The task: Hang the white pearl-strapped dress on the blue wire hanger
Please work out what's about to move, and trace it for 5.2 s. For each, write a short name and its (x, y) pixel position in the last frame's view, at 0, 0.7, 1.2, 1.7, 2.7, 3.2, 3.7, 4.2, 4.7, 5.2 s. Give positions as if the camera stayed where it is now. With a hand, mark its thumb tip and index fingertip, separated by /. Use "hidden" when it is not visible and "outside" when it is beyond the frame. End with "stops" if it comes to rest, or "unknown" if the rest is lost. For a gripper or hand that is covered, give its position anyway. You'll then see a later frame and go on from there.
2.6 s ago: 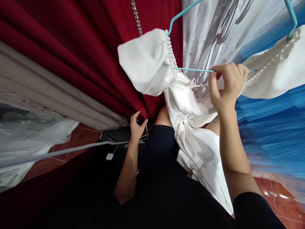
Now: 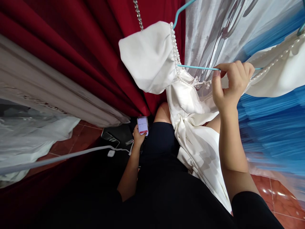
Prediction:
white pearl-strapped dress: (190, 116) (189, 115) (190, 115) (188, 114) (198, 118) (195, 118) (193, 121) (194, 123) (187, 120) (186, 121)
light blue wire hanger: (237, 35) (237, 36) (237, 30) (240, 33) (235, 35) (221, 39) (220, 46) (228, 45) (234, 39) (236, 39)
left hand: (145, 133)/(138, 125) (148, 118)/(141, 111) (184, 54)/(169, 24) (136, 28)/(144, 34) (204, 75)/(220, 68) (198, 73)/(215, 62) (194, 71)/(217, 60) (194, 81)/(213, 60) (128, 46)/(129, 25) (138, 39)/(142, 34)
right hand: (217, 70)/(212, 73) (216, 69)/(211, 73) (215, 68)/(210, 70) (219, 66)/(215, 71) (253, 60)/(258, 44) unknown

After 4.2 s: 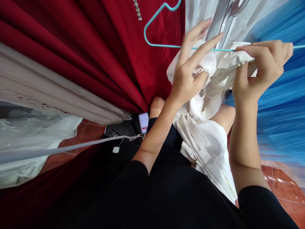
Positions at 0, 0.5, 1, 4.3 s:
white pearl-strapped dress: (198, 118) (189, 114) (189, 115) (199, 119)
light blue wire hanger: (238, 22) (246, 13) (248, 12) (254, 2)
left hand: (196, 71)/(219, 43) (120, 33)/(117, 5) (130, 25)/(134, 17) (213, 56)/(225, 63)
right hand: (241, 57)/(232, 52) (239, 59)/(232, 53) (238, 60)/(231, 53) (260, 31)/(246, 26)

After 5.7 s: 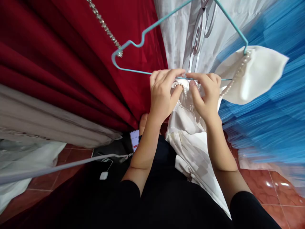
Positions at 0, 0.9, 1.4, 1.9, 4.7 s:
white pearl-strapped dress: (190, 130) (188, 129) (187, 132) (176, 131) (182, 129)
light blue wire hanger: (193, 43) (193, 44) (209, 42) (205, 42) (204, 47)
left hand: (182, 83)/(188, 77) (172, 82)/(180, 81) (168, 94)/(170, 89) (108, 44)/(61, 3) (186, 81)/(195, 83)
right hand: (191, 82)/(185, 77) (237, 90)/(237, 88) (208, 80)/(203, 80) (208, 82)/(201, 81) (212, 72)/(209, 63)

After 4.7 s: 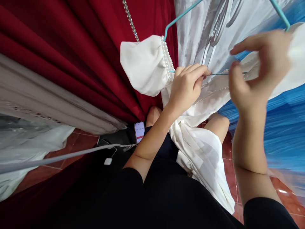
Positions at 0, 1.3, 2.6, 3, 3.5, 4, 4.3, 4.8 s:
white pearl-strapped dress: (188, 126) (186, 122) (188, 121) (194, 127) (195, 127) (193, 128) (195, 132) (187, 129)
light blue wire hanger: (224, 38) (222, 39) (222, 38) (205, 32) (211, 32) (216, 35) (223, 34) (224, 35)
left hand: (198, 76)/(208, 79) (146, 127)/(136, 121) (132, 55)/(134, 55) (188, 82)/(197, 78) (190, 82)/(201, 71) (189, 78)/(199, 72) (193, 80)/(203, 70) (145, 85)/(144, 77)
right hand: (229, 67)/(228, 57) (209, 76)/(202, 74) (212, 76)/(205, 75) (202, 75)/(195, 69) (263, 59)/(280, 32) (284, 89)/(284, 83) (221, 91)/(222, 75) (224, 80)/(219, 71)

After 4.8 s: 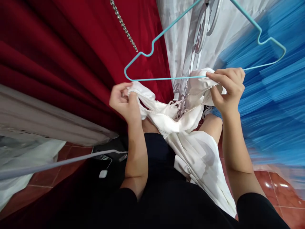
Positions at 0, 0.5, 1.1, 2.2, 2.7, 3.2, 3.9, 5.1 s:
white pearl-strapped dress: (180, 134) (176, 130) (176, 131) (184, 130) (184, 131) (182, 128) (187, 133) (186, 136)
light blue wire hanger: (206, 41) (210, 41) (206, 42) (201, 44) (199, 41) (204, 44) (192, 41) (200, 42)
left hand: (135, 93)/(134, 85) (113, 39)/(111, 36) (100, 57)/(109, 43) (178, 80)/(190, 83) (181, 80)/(192, 81) (154, 63)/(159, 52) (169, 92)/(176, 91) (172, 82)/(184, 78)
right hand: (212, 83)/(206, 75) (211, 85)/(205, 77) (213, 85)/(205, 77) (286, 72)/(299, 68) (260, 56)/(257, 42) (196, 82)/(194, 80) (193, 80)/(187, 79) (206, 88)/(204, 77)

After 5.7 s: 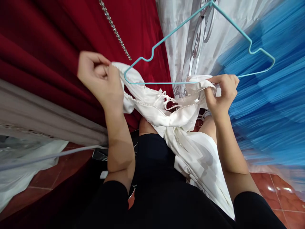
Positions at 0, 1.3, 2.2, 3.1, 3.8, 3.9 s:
white pearl-strapped dress: (177, 130) (187, 130) (179, 124) (186, 131) (188, 134) (189, 135)
light blue wire hanger: (204, 50) (200, 50) (199, 50) (196, 49) (205, 48) (199, 50)
left hand: (115, 56)/(113, 67) (182, 83)/(191, 86) (116, 48)/(123, 40) (178, 81)/(185, 80) (180, 82)/(188, 80) (180, 82)/(186, 78)
right hand: (207, 84)/(206, 85) (258, 48)/(275, 31) (194, 81)/(191, 82) (237, 65)/(244, 46) (210, 91)/(213, 77) (206, 89)/(204, 77)

